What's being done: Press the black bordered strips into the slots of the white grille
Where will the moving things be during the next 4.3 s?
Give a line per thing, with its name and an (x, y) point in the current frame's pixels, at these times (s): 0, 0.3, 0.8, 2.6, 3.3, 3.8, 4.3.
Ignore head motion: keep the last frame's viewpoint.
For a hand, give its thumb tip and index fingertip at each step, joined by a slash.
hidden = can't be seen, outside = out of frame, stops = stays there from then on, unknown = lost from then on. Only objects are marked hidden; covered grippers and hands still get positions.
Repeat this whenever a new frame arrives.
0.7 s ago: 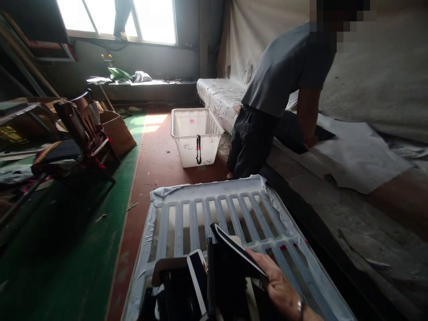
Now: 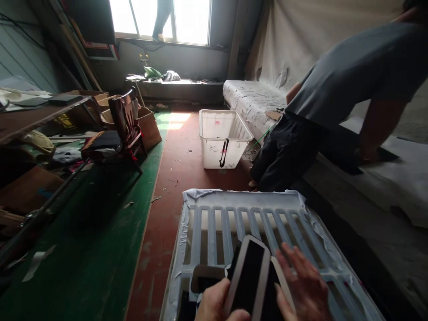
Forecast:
black strip with pale border: (248, 278) (227, 245) (197, 234) (189, 235) stops
black strip with white border: hidden hidden hidden hidden hidden (209, 260) (218, 239)
left hand: (249, 311)/(242, 297) (209, 258)/(215, 249) (179, 263)/(183, 254) (179, 249)/(183, 241) (194, 256)/(200, 249) (202, 252)/(205, 257) (205, 257)/(210, 240)
right hand: (278, 289)/(274, 261) (224, 247)/(226, 243) (196, 221)/(200, 222) (191, 227)/(196, 233) (211, 270)/(209, 273) (218, 262)/(212, 255) (222, 242)/(224, 236)

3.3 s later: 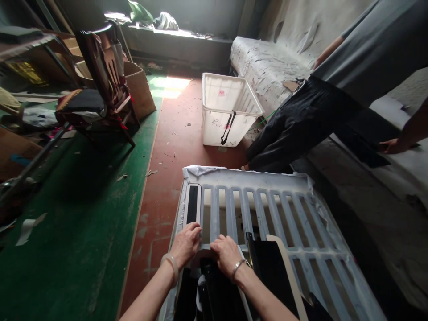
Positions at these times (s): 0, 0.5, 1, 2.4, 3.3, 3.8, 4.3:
black strip with white border: hidden (221, 253) (229, 226) (217, 211) (207, 217) (207, 215) (209, 212)
left hand: (198, 239)/(204, 232) (213, 243)/(215, 246) (218, 251)/(221, 228) (202, 242)/(208, 237) (198, 228)/(202, 216) (197, 229)/(204, 215) (203, 233)/(208, 214)
right hand: (218, 254)/(216, 257) (233, 256)/(226, 247) (236, 231)/(236, 222) (218, 206)/(218, 201) (209, 212)/(209, 215) (211, 212)/(212, 216) (211, 211)/(218, 217)

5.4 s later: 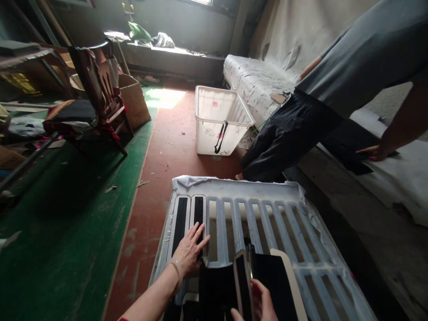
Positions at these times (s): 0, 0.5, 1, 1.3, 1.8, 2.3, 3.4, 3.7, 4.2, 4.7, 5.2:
black strip with pale border: hidden (237, 231) (222, 228) (223, 217) (216, 233) stops
black strip with white border: hidden hidden hidden hidden hidden hidden (294, 289) (290, 304) (302, 279) (257, 225) (234, 230)
left hand: (199, 263)/(211, 237) (203, 243)/(208, 228) (204, 239)/(206, 211) (204, 237)/(207, 211) (205, 219)/(207, 214) (206, 221)/(213, 209) (213, 231)/(215, 210) (214, 231)/(215, 210) (217, 237)/(215, 210) (219, 238)/(218, 212) (221, 231)/(222, 212)

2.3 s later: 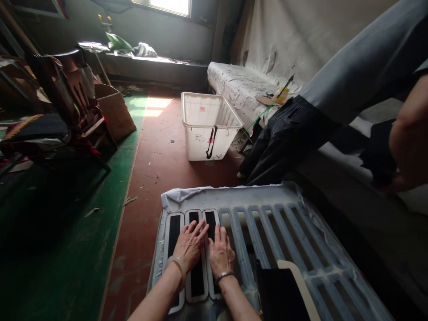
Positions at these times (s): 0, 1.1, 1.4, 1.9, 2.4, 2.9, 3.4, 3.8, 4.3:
black strip with white border: hidden (316, 316) outside (317, 292) (261, 238) (236, 245) (233, 250) (233, 251) (233, 247)
left hand: (202, 242)/(209, 225) (212, 253)/(211, 226) (213, 252)/(211, 226) (217, 260)/(211, 226) (220, 259)/(215, 228) (220, 251)/(219, 227) (221, 250)/(227, 227) (225, 252)/(227, 227) (227, 250)/(228, 228)
right hand: (213, 239)/(217, 224) outside outside (308, 295)/(327, 287) (257, 239)/(272, 222) (234, 242)/(241, 222) (234, 239)/(236, 224) stops

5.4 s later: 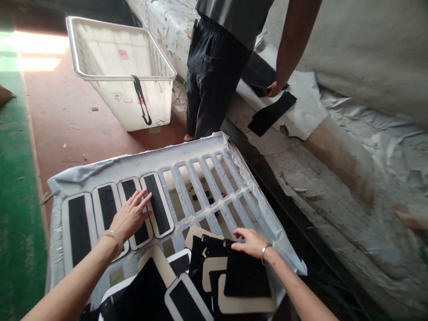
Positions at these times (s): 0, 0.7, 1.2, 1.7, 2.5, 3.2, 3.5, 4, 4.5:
black strip with pale border: (247, 294) (238, 283) (255, 246) (224, 225) (176, 192) (173, 198) stops
left hand: (149, 210)/(151, 195) (150, 210)/(151, 195) (149, 210)/(151, 195) (158, 220)/(151, 193) (157, 207)/(158, 188) (160, 200)/(164, 186) (163, 199)/(164, 186) (172, 205)/(164, 187) (172, 206)/(165, 187)
right hand: (233, 245)/(231, 238) (253, 303)/(241, 276) (251, 256)/(261, 236) unknown

